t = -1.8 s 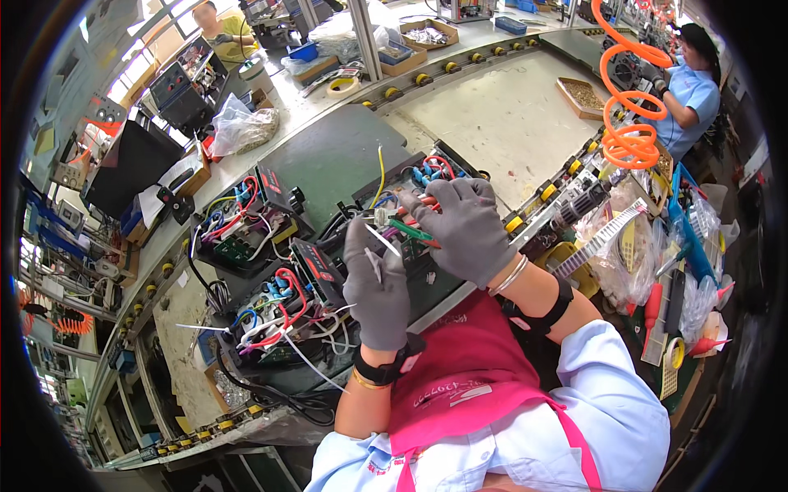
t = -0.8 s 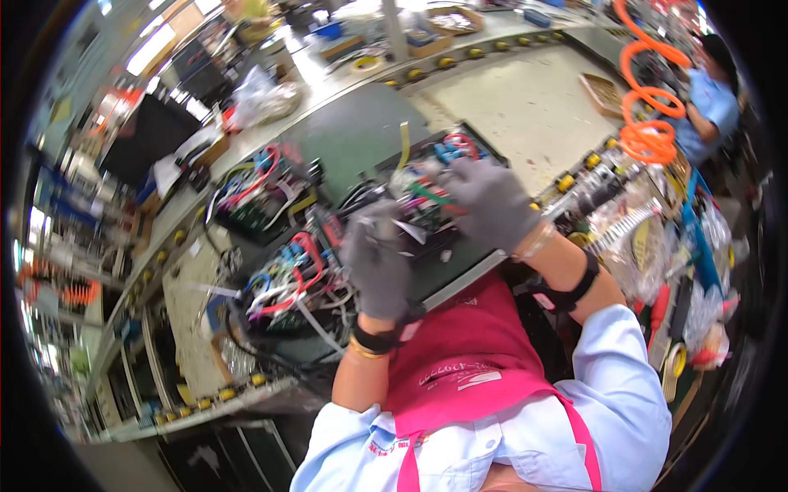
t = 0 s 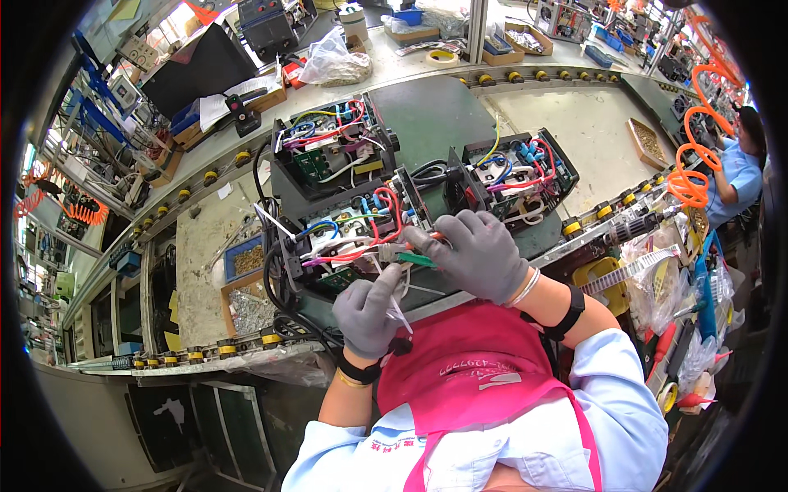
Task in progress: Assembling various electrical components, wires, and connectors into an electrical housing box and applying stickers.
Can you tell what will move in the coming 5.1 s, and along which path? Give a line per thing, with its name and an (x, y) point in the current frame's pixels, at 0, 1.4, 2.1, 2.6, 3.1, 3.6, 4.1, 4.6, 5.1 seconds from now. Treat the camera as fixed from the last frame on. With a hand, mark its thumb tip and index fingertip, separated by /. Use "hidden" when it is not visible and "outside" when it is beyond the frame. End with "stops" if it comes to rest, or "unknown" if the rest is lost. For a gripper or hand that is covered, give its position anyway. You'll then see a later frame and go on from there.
red and green handled cutting pliers: (406, 253) (446, 262) (454, 281) (417, 289) (411, 288) (424, 236) (335, 227) (328, 225) (395, 78)
bunch of white cable tie offcuts: (398, 312) (432, 300) (410, 334) (350, 331) (356, 335) (218, 343) (270, 222) (270, 197) (328, 126)
left hand: (395, 287)/(393, 268) (425, 283)/(432, 265) (416, 314)/(412, 296) (371, 302)/(370, 293) (371, 307)/(370, 297) (238, 308)/(256, 313) (286, 227)/(292, 214) (280, 204)/(286, 212) (324, 129)/(325, 111)
right hand: (438, 250)/(411, 232) (470, 277)/(458, 242) (480, 291)/(465, 260) (446, 298)/(428, 268) (440, 296)/(423, 268) (471, 241)/(442, 206) (373, 223)/(333, 198) (367, 224)/(338, 204) (424, 73)/(387, 60)

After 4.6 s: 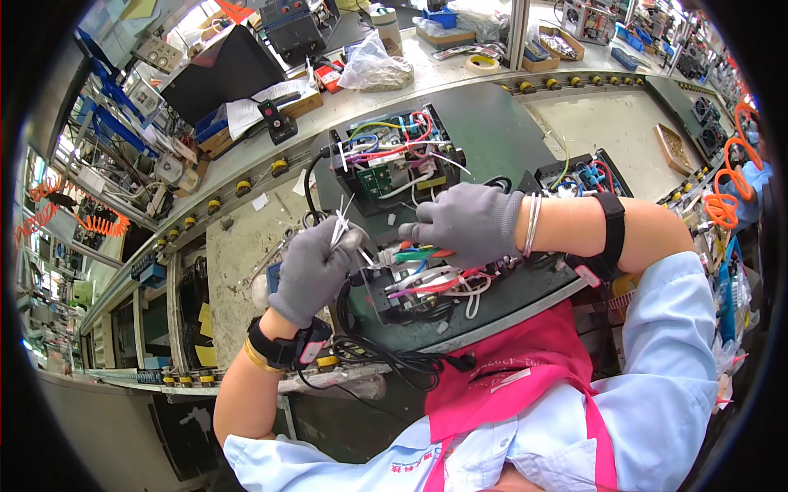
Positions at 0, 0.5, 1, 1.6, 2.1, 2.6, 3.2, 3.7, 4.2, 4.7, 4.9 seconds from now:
red and green handled cutting pliers: (404, 255) (462, 96) (441, 131) (442, 125) (452, 141) (443, 134) (366, 136) (362, 141) (396, 139) (411, 163) (413, 166)
bunch of white cable tie offcuts: (340, 226) (394, 146) (394, 126) (388, 131) (449, 205) (398, 185) (333, 164) (306, 144) (390, 228) (423, 235) (414, 239)
left hand: (354, 235)/(357, 242) (392, 149)/(389, 128) (399, 135)/(388, 134) (398, 143)/(394, 145) (424, 204)/(445, 185) (366, 141)/(372, 134) (338, 167)/(340, 151) (322, 145)/(324, 143) (376, 233)/(387, 218) (405, 221)/(406, 212) (397, 224)/(399, 216)
right hand: (446, 253)/(413, 232) (490, 92)/(453, 75) (472, 127)/(433, 112) (473, 124)/(436, 109) (468, 129)/(451, 130) (465, 121)/(448, 114) (393, 128)/(365, 117) (387, 132)/(365, 123) (419, 126)/(392, 118) (431, 146)/(407, 141) (434, 150)/(407, 147)

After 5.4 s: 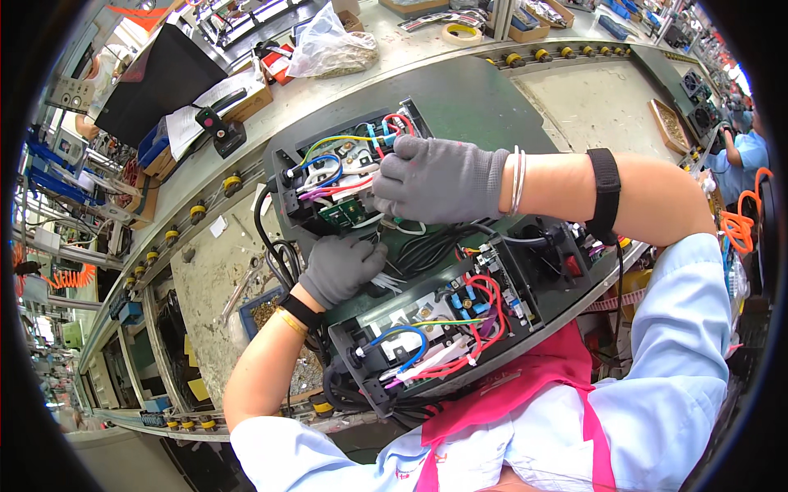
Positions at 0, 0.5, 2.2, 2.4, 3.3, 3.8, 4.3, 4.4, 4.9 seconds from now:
red and green handled cutting pliers: (387, 214) (386, 219) (706, 296) (705, 294) hidden hidden hidden hidden hidden
bunch of white cable tie offcuts: (387, 282) (390, 282) hidden hidden (364, 471) hidden hidden hidden hidden
left hand: (371, 263)/(382, 249) (371, 263)/(382, 248) (313, 386)/(337, 378) (406, 412)/(433, 397) (357, 458)/(360, 462) (319, 395)/(323, 395) (300, 397)/(299, 389) (290, 408)/(291, 398) (245, 341)/(225, 316)
right hand: (408, 204)/(386, 199) (407, 210)/(388, 201) (700, 293)/(710, 299) (699, 298)/(708, 301) (583, 260)/(579, 248) (587, 261)/(585, 249) (593, 263)/(588, 255) (619, 252)/(617, 242) (637, 213)/(623, 192)

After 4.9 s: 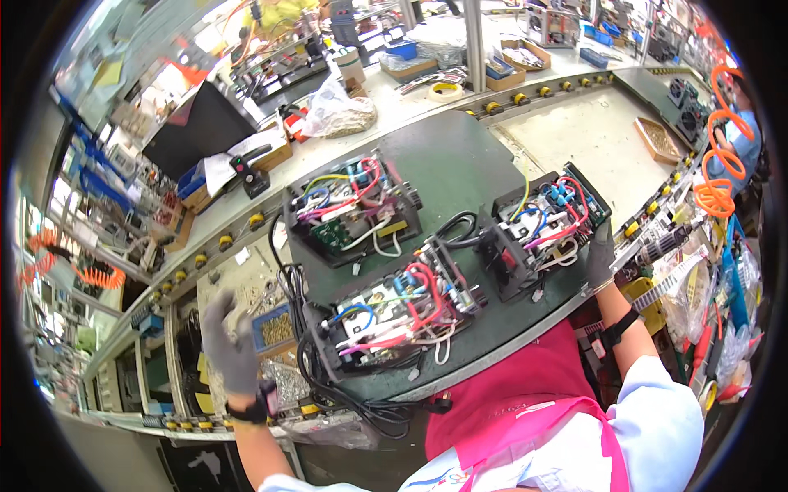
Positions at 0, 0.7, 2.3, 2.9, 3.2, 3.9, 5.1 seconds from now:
yellow sheet of round stickers: (688, 279) (688, 279) (589, 336) (557, 356) (559, 358) (536, 345) (494, 333)
long purple-wrapped blade tool: hidden hidden hidden hidden (685, 231) (692, 279) (555, 392)
left hand: (239, 321)/(227, 299) (490, 384)/(486, 365) (585, 344)/(581, 316) (557, 356)/(556, 343) (558, 358)/(558, 347) (535, 349)/(532, 336) (486, 333)/(498, 324)
right hand: (604, 216)/(589, 201) (635, 336)/(636, 329) (624, 324)/(625, 297) (665, 246)/(670, 242) (681, 247)/(684, 245) (693, 275)/(697, 268) (521, 351)/(509, 336)

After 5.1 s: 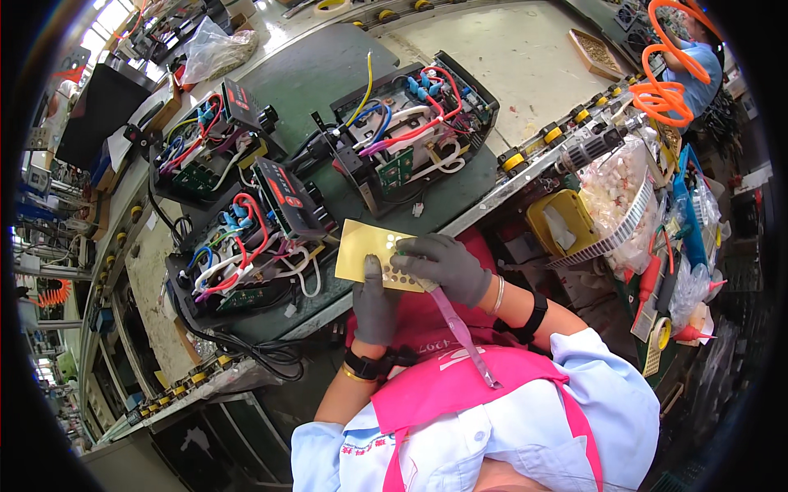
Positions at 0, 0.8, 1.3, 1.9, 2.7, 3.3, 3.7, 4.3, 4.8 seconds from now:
yellow sheet of round stickers: (384, 257) (380, 256) (376, 257) (380, 259) (379, 261) (380, 256) (382, 253) (402, 277) (397, 270)
long purple-wrapped blade tool: (458, 327) (457, 333) (437, 340) (430, 35) (340, 14) (468, 339) (455, 350) (331, 151) (190, 149)
left hand: (369, 259)/(388, 247) (368, 264)/(390, 253) (384, 270)/(382, 252) (371, 261)/(386, 255) (362, 261)/(383, 259) (370, 260)/(391, 252) (369, 259)/(397, 257) (405, 273)/(398, 255) (405, 283)/(399, 264)
right hand: (415, 278)/(394, 262) (409, 280)/(392, 264) (401, 279)/(387, 260) (349, 103)/(338, 105) (318, 108)/(323, 125) (411, 295)/(390, 285) (406, 298)/(390, 284) (226, 256)/(214, 254) (173, 244)/(179, 247)

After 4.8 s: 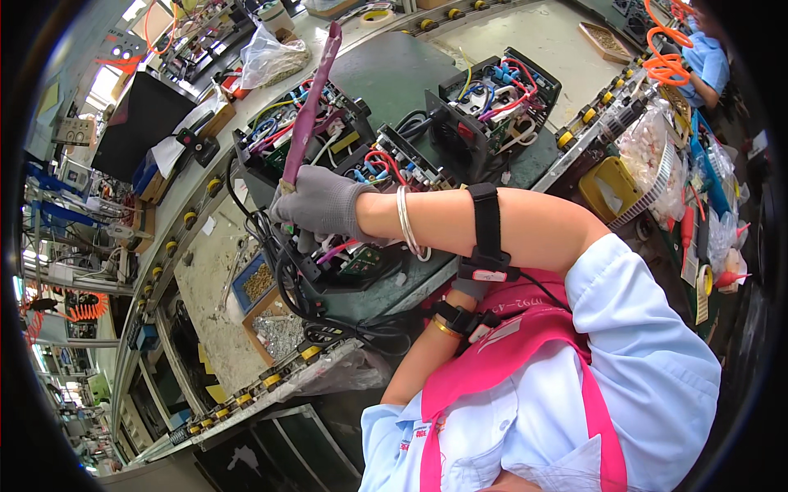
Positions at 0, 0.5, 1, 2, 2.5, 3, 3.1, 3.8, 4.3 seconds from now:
yellow sheet of round stickers: (488, 240) (484, 233) (479, 225) (476, 224) (473, 225) (483, 251) (472, 282) (305, 409) (291, 399)
long purple-wrapped blade tool: (308, 117) (336, 109) (554, 277) (539, 290) (533, 287) (595, 118) (598, 66) (257, 55) (254, 63)
left hand: (493, 254)/(488, 236) (499, 251)/(491, 234) (476, 227)/(489, 223) (467, 226)/(484, 222) (475, 229)/(479, 220) (480, 263)/(482, 253) (463, 294)/(467, 281) (307, 370)/(308, 345) (305, 370)/(307, 351)
right hand: (282, 211)/(285, 217) (279, 183)/(278, 209) (512, 233)/(495, 218) (503, 241)/(491, 222) (500, 238)/(490, 222) (537, 143)/(518, 143) (536, 104)/(511, 107) (234, 117)/(239, 121) (237, 125)/(243, 131)

